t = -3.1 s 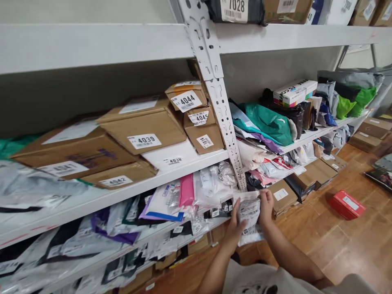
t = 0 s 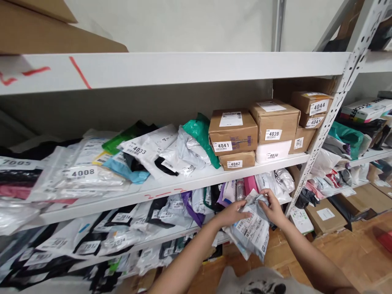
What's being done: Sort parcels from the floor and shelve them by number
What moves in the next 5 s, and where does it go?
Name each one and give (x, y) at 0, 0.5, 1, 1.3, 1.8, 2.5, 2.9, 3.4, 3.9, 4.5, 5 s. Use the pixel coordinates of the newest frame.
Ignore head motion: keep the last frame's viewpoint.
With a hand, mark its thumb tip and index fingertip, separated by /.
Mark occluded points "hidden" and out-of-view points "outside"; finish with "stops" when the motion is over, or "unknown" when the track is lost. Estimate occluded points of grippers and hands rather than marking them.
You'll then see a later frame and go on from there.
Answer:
bunch of white and pale blue mailer bags: (252, 226) (249, 222) (257, 223) (236, 225) (200, 223) (248, 195) (221, 186) (166, 133) (182, 126) (183, 135) (184, 138)
left hand: (253, 218)/(251, 211) (248, 201)/(245, 207) (242, 204)/(243, 210) (234, 221)/(240, 209) (186, 187)/(200, 205) (188, 144)/(200, 140) unknown
right hand: (260, 200)/(260, 194) (259, 209)/(265, 201) (275, 213)/(278, 207) (257, 213)/(269, 200) (218, 222)/(212, 204) (234, 212)/(242, 206) (210, 204)/(223, 197) (164, 139)/(176, 136) (185, 130)/(194, 125) (169, 147)/(186, 140) (187, 141)/(186, 139)

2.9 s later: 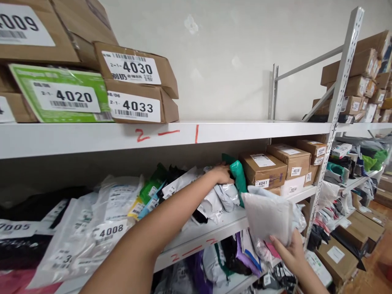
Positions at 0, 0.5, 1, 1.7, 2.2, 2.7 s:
bunch of white and pale blue mailer bags: (271, 217) (219, 172) (226, 165) (222, 173) (224, 176) (224, 177)
right hand: (270, 236)/(273, 230) (221, 177)/(224, 174) (230, 169)/(235, 164) (221, 184)/(228, 177) (234, 178)/(228, 177) (229, 192)/(222, 185)

